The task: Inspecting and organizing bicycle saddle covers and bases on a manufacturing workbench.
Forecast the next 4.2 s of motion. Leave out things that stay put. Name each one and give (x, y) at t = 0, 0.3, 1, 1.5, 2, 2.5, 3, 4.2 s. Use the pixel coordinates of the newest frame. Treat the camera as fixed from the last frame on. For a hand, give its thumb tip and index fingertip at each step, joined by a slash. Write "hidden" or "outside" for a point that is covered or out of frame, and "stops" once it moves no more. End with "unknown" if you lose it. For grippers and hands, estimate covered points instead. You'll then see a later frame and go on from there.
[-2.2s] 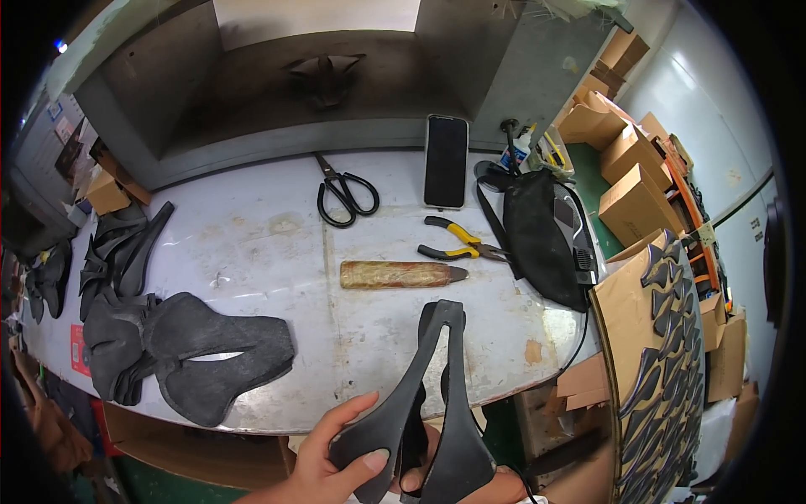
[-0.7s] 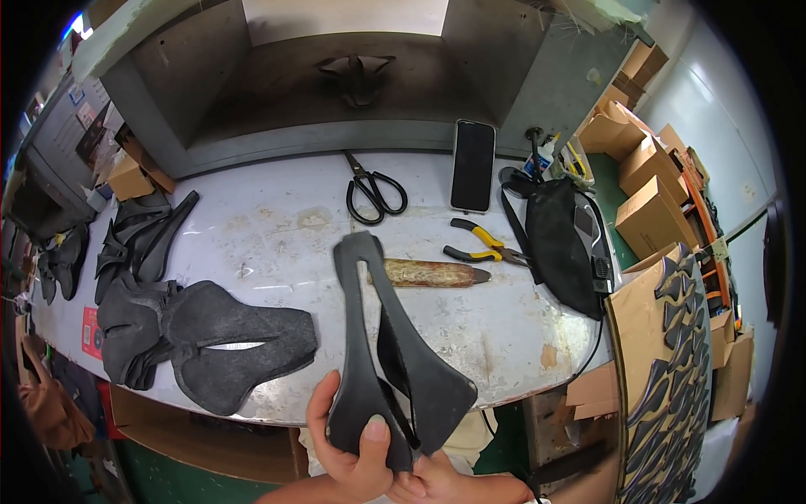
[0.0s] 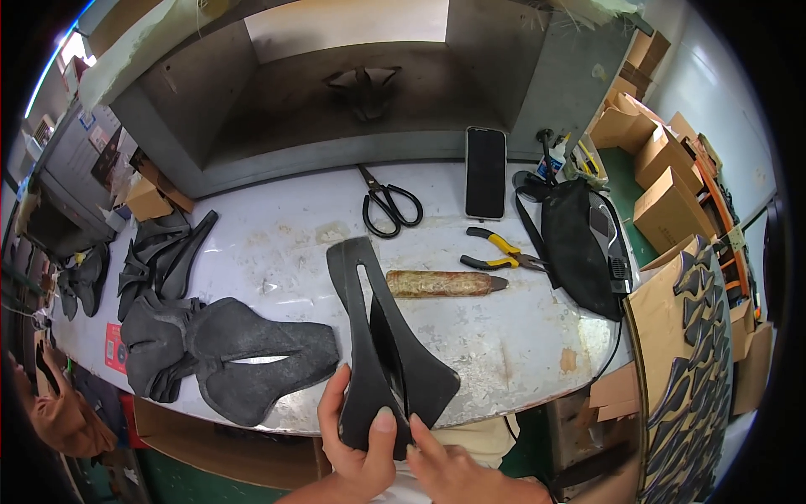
black covered bicycle saddle: (388, 359) (437, 422) (333, 405) (372, 417) (381, 444) (404, 432) (418, 446) (367, 437)
left hand: (389, 417)/(344, 368) (410, 451)/(394, 383) (366, 425)/(367, 389) (416, 463)/(420, 410) (464, 451)/(450, 404) (456, 471)/(420, 414) (463, 453)/(447, 404) (345, 382)/(413, 393)
right hand: outside/(422, 448) (510, 450)/(493, 425) (427, 500)/(441, 489) (426, 429)/(438, 427) (436, 428)/(434, 434) (441, 416)/(440, 427) (437, 455)/(432, 462) (435, 416)/(430, 430)

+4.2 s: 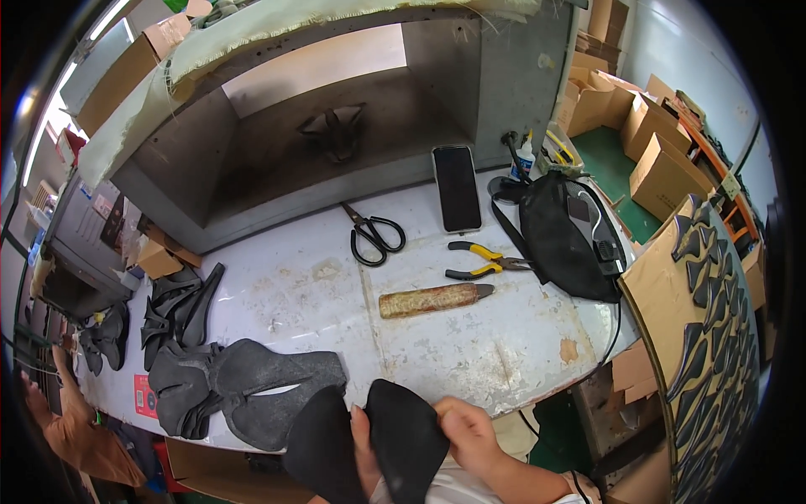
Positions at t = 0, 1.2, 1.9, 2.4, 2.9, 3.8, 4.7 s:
black covered bicycle saddle: (371, 447) (408, 468) (397, 452) (395, 414) (325, 435) (432, 469) (429, 469)
left hand: (345, 400)/(410, 404) (404, 451)/(413, 417) (393, 479)/(413, 443) (420, 478)/(435, 442) (383, 450)/(366, 417) (403, 426)/(415, 428) (420, 424)/(427, 426)
right hand: (431, 422)/(431, 435) (424, 423)/(432, 425) (450, 456)/(460, 476) (446, 451)/(455, 454) (425, 447)/(442, 429) (435, 422)/(445, 390) (434, 429)/(445, 436)

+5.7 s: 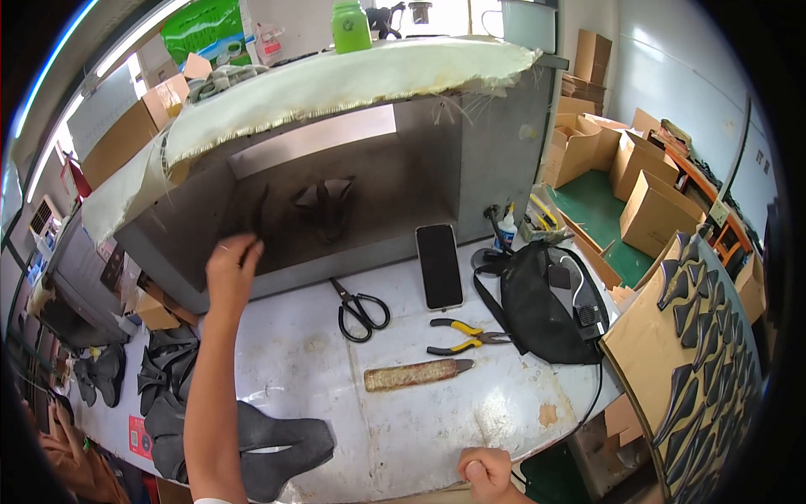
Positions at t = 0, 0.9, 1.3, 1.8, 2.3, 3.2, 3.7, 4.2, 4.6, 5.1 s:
black covered bicycle saddle: (246, 217) (235, 237) stops
black covered bicycle saddle: (325, 205) (381, 437) (396, 502) outside outside outside outside outside outside outside
left hand: (263, 255)/(254, 242) (347, 451)/(305, 437) outside/(399, 502) outside/(393, 500) (383, 502)/(389, 490) (382, 486)/(385, 477) (362, 486)/(363, 476) (382, 498)/(383, 502) (393, 499)/outside (395, 497)/outside
right hand: (468, 462)/(464, 473) (489, 439)/(481, 453) (388, 501)/(407, 492) (397, 479)/(403, 494) (399, 486)/(407, 495) outside outside outside/(399, 496) outside/(404, 503) (421, 494)/(410, 486)

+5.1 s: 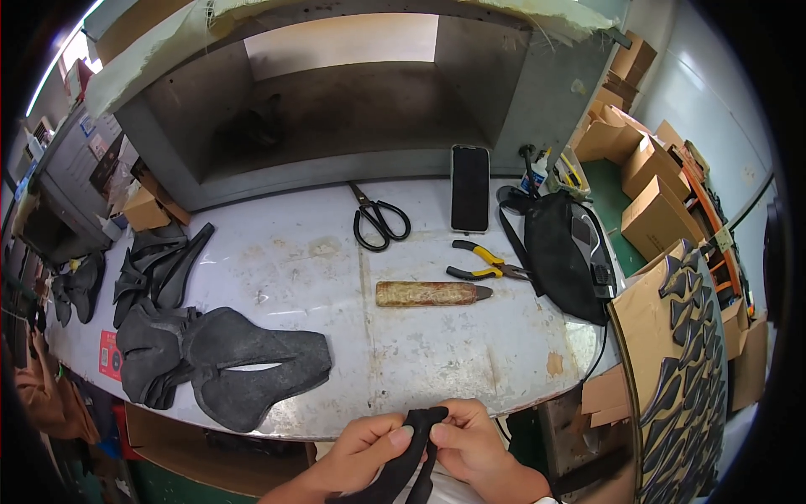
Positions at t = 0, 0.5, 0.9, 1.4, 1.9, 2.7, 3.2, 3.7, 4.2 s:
black covered bicycle saddle: (405, 466) (393, 458) (387, 441) (396, 414) (328, 424) (340, 459) (354, 454) (367, 443) (377, 428)
left hand: (408, 433)/(416, 452) (410, 448)/(405, 446) (380, 419)/(377, 420) (425, 469)/(434, 468) (392, 451)/(380, 422) (380, 448)/(384, 450) (391, 436)/(404, 444) (389, 426)/(403, 430) (390, 398)/(414, 408)
right hand: (437, 431)/(425, 421) (432, 440)/(439, 412) (410, 450)/(388, 417) (426, 429)/(410, 398) (439, 411)/(465, 367) (412, 448)/(425, 451) (417, 427)/(427, 440) (427, 431)/(434, 449) (460, 412)/(426, 424)

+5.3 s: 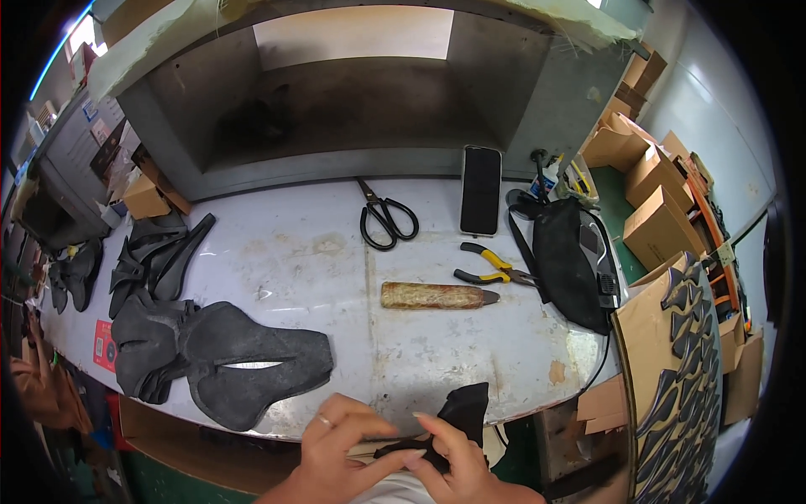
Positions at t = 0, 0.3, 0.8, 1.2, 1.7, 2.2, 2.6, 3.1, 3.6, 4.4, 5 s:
black covered bicycle saddle: (443, 435) (442, 439) (437, 441) (416, 469) (424, 460) (434, 433) (437, 422) (401, 455) hidden hidden hidden
glossy black saddle base: (661, 401) (661, 401) (661, 401) (661, 401) (661, 401) (661, 401) (661, 401) hidden hidden (680, 397) (676, 431)
left hand: (414, 442)/(393, 434) (403, 442)/(388, 451) (395, 439)/(396, 445) (384, 447)/(394, 456) (398, 437)/(395, 457) (410, 434)/(421, 441) (450, 477)/(435, 412) (413, 489)/(397, 493) (295, 477)/(290, 473) (443, 430)/(447, 426) (435, 427)/(441, 420)
right hand: (413, 457)/(424, 412) (411, 464)/(420, 423) (418, 457)/(420, 430) (420, 458)/(420, 402) (434, 458)/(440, 386) (453, 425)/(468, 366) (461, 399)/(464, 359) (437, 466)/(425, 392) (427, 461)/(400, 409) (646, 431)/(657, 427) (699, 413)/(695, 413)

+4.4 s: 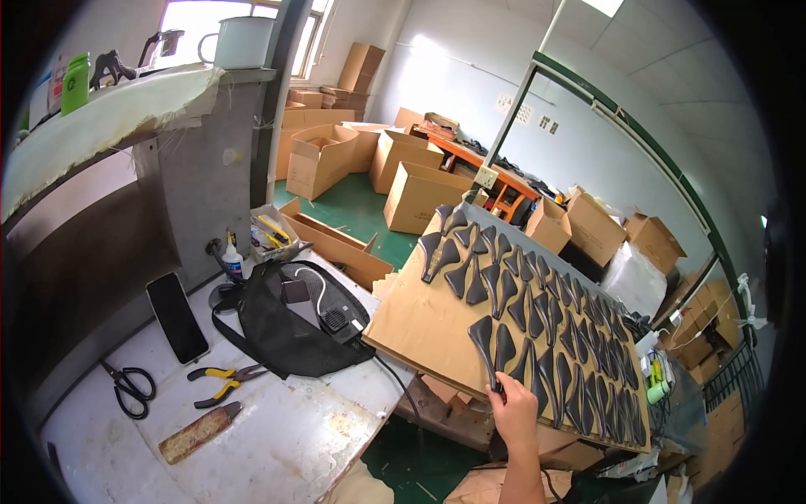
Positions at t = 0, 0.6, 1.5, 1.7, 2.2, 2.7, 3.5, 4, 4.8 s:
glossy black saddle base: (492, 349) (519, 373) outside outside outside outside outside outside outside
right hand: (492, 388)/(500, 376) (537, 334)/(533, 335) (316, 473)/(312, 477) (336, 476)/(330, 481) outside/(318, 489) outside outside (410, 440)/(405, 432) outside

